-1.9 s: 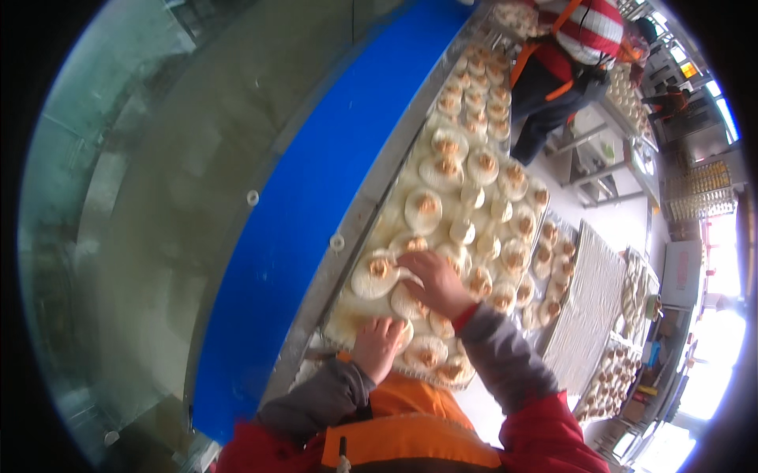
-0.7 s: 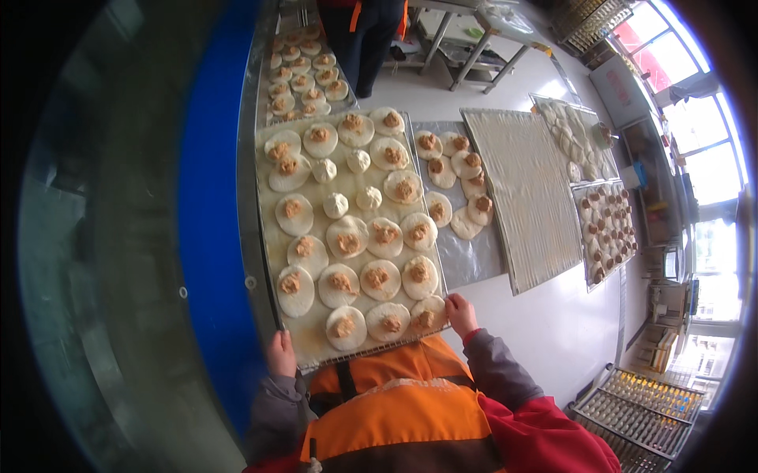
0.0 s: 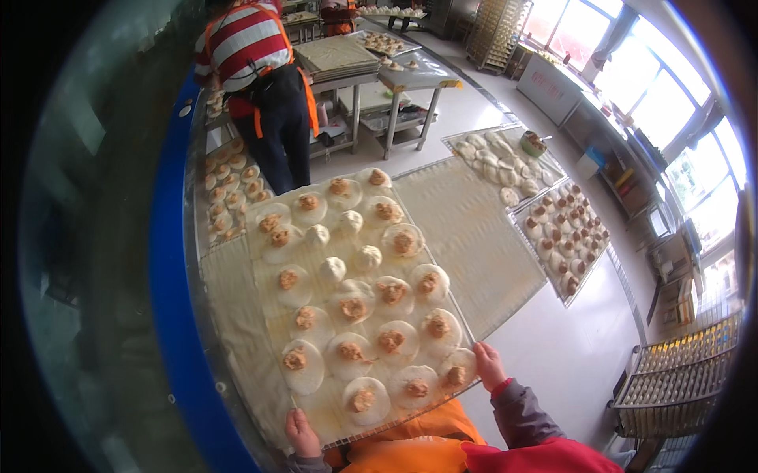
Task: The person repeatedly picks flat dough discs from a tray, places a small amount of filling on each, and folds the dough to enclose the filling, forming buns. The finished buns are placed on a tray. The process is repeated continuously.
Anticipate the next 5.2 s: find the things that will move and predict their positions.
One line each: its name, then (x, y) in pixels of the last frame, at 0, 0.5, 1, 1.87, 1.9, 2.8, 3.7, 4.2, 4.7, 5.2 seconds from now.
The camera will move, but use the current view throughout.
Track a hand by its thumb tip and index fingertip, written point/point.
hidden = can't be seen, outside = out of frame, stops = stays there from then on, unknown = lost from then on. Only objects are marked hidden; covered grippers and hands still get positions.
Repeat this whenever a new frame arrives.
cloth-lined wire tray of filled discs and buns: (355, 296) (478, 230) (461, 243) (453, 228) stops
left hand: (298, 408)/(305, 417) (448, 319)/(449, 329) (444, 327)/(446, 335) (435, 332)/(426, 336) (417, 331)/(409, 335) (284, 381)/(278, 372) (297, 387)/(272, 370) (291, 387)/(267, 370) (292, 388)/(268, 371) (287, 393)/(262, 374)
right hand: (475, 343)/(468, 353) (560, 268)/(555, 273) (540, 266)/(535, 271) (521, 254)/(518, 250) (511, 252)/(508, 248) (327, 329)/(321, 322) (326, 337)/(315, 317) (326, 337)/(314, 319) (326, 336)/(313, 319) (318, 339)/(305, 322)

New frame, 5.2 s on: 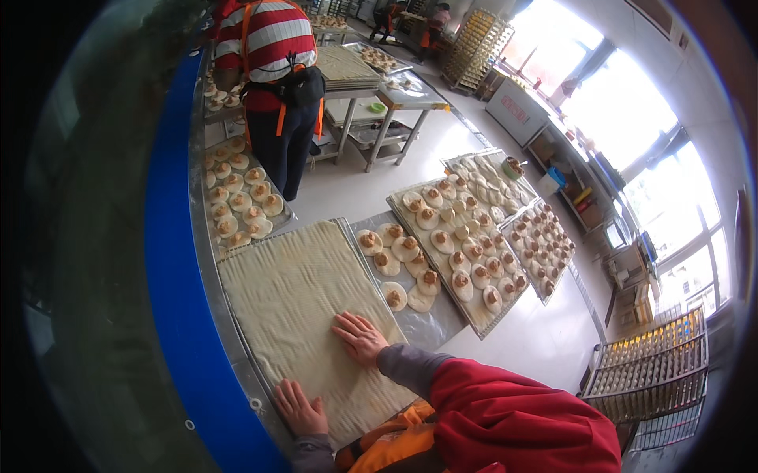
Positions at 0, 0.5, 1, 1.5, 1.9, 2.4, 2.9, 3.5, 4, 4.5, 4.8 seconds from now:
left hand: (320, 400)/(294, 384) (324, 403)/(299, 387) (329, 404)/(305, 388) (328, 401)/(306, 387) (330, 401)/(308, 387) (331, 401)/(309, 387) (331, 399)/(309, 384) (328, 407)/(303, 390) (315, 409)/(292, 390) (295, 404)/(280, 389) (274, 387)/(266, 375)
right hand: (348, 343)/(335, 328) (350, 343)/(337, 328) (352, 340)/(341, 326) (357, 334)/(343, 318) (357, 332)/(343, 318) (360, 332)/(345, 317) (360, 328)/(347, 316) (354, 341)/(338, 326) (343, 343)/(332, 328) stops

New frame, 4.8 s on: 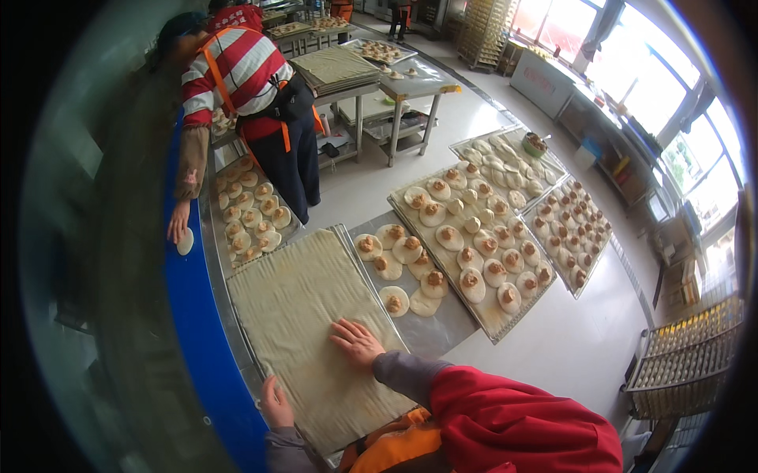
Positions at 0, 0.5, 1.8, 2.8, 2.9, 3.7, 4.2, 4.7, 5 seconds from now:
dough disc topped with filling: hidden (185, 285) (237, 409) (491, 317) (476, 314) hidden hidden (373, 331) (373, 331)
dough disc topped with filling: hidden (200, 318) (200, 318) (200, 318) (200, 318) (232, 406) (257, 452) (279, 459) (285, 304)
dough disc topped with filling: hidden hidden (185, 260) (185, 260) (185, 260) (185, 260) (226, 390) (262, 395) (329, 248)
left hand: (280, 389)/(273, 378) (256, 372)/(251, 364) (242, 415)/(229, 408) (295, 364)/(292, 355) (250, 359)/(243, 354) (246, 398)/(235, 398) (277, 451)/(267, 448) (281, 460)/(281, 452) (280, 304)/(286, 295)
right hand: (346, 351)/(333, 335) (357, 344)/(345, 334) (351, 346)/(338, 332) (496, 309)/(494, 294) (485, 310)/(481, 296) (218, 334)/(210, 319) (231, 393)/(229, 371) (273, 390)/(264, 376) (330, 239)/(327, 243)

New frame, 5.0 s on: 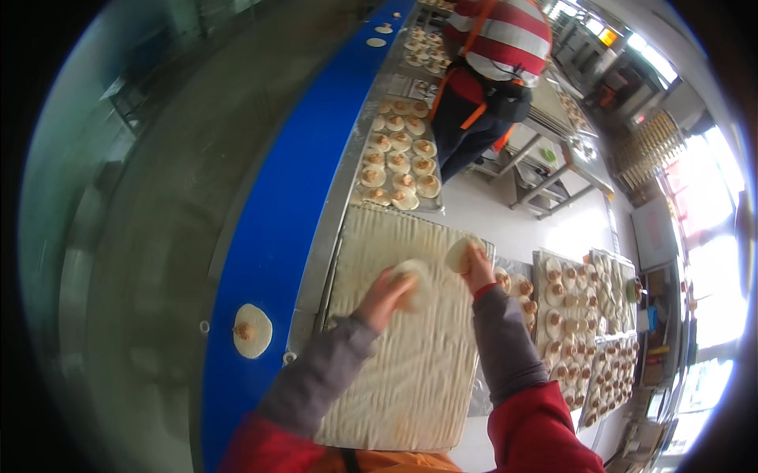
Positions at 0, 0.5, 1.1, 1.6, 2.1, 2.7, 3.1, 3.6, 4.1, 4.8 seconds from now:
dough disc topped with filling: (411, 285) (426, 259) stops
dough disc topped with filling: (251, 330) (240, 426) (239, 456) (329, 418) (465, 303) stops
flat white dough disc: (375, 43) (375, 43) (375, 43) (375, 43) (375, 43) (295, 198) (278, 248) (464, 420) (488, 418) (457, 341)
small lump of meat filling: hidden hidden hidden hidden hidden (385, 270) (385, 270) (385, 270) (374, 257) (457, 351)
left hand: (406, 281)/(411, 273) (257, 373)/(240, 359) (230, 450)/(226, 450) (312, 411)/(314, 403) (424, 297)/(423, 283) (289, 206)/(269, 198) (278, 236)/(263, 229) (420, 403)/(418, 392) (375, 258)/(379, 249) (444, 347)/(453, 340)
right hand: (469, 247)/(462, 247) (434, 293)/(434, 277) (355, 336)/(346, 333) (365, 365)/(356, 353) (460, 294)/(465, 278) (490, 356)/(489, 347) (471, 368)/(468, 361) (420, 411)/(419, 394) (464, 413)/(463, 402) (442, 347)/(442, 338)

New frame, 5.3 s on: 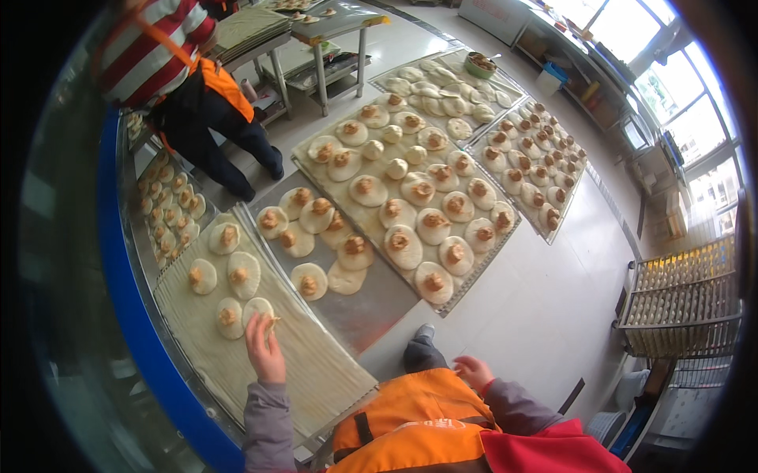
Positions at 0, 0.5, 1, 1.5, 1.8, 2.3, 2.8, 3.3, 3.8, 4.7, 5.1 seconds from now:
black stool with yellow ring base: hidden (495, 395) (495, 395) (500, 404) (511, 383) hidden hidden hidden hidden hidden hidden
small lump of meat filling: (552, 222) (552, 222) (552, 222) (552, 222) (552, 222) (552, 222) (552, 222) (552, 222) hidden hidden (560, 197)
left hand: (273, 335)/(269, 320) (331, 322)/(336, 314) (352, 250)/(352, 247) (454, 198)/(448, 195) (497, 182)/(483, 185) (464, 191)/(454, 198) (541, 224)/(537, 217) (551, 233)/(544, 220) (546, 229)/(539, 218) stops
right hand: (460, 365)/(455, 361) (465, 399)/(464, 399) (444, 423)/(446, 420) (464, 426)/(465, 425) (487, 391)/(485, 392) (509, 256)/(503, 256) (514, 263)/(509, 265) (575, 220)/(572, 216) (552, 222)/(542, 213) (553, 214)/(549, 207) (557, 200)/(554, 193)

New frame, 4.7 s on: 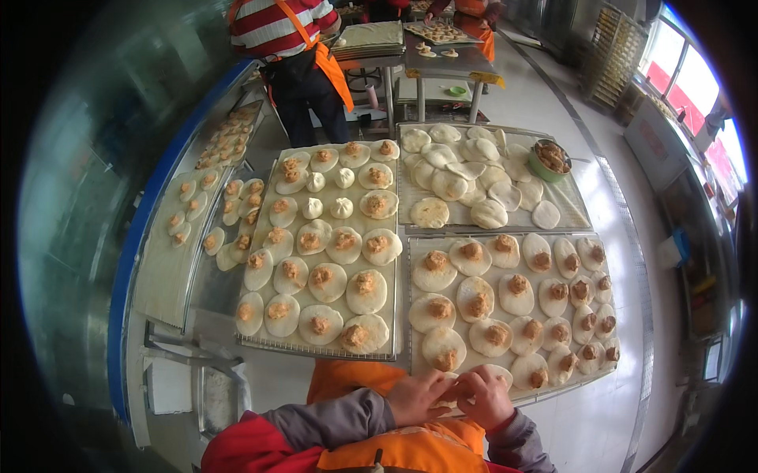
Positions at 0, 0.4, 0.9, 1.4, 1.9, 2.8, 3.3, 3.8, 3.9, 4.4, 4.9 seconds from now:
small lump of meat filling: hidden (480, 383) (500, 380) (504, 385) (509, 371) (420, 403) (417, 406) (410, 413) (412, 415) hidden hidden
flat white dough wrapper: (449, 184) (449, 184) (449, 184) (439, 165) (489, 211) (415, 403) (417, 405) (412, 418) (413, 418) (409, 428) (407, 423)
left hand: (446, 402)/(451, 386) (447, 401)/(446, 390) (444, 217)/(441, 218) (455, 168)/(448, 165) (462, 195)/(470, 195) (419, 401)/(430, 391) (425, 415)/(423, 393) (419, 420)/(423, 405) (419, 421)/(422, 407) (414, 426)/(421, 411) (409, 417)/(420, 398)
right hand: (462, 396)/(461, 384) (481, 384)/(481, 374) (495, 384)/(504, 366) (500, 390)/(506, 375) (503, 377)/(513, 355) (439, 412)/(448, 387) (437, 413)/(440, 407) (436, 419)/(437, 411) (436, 420)/(437, 412) (423, 423)/(423, 418) (421, 420)/(420, 411)

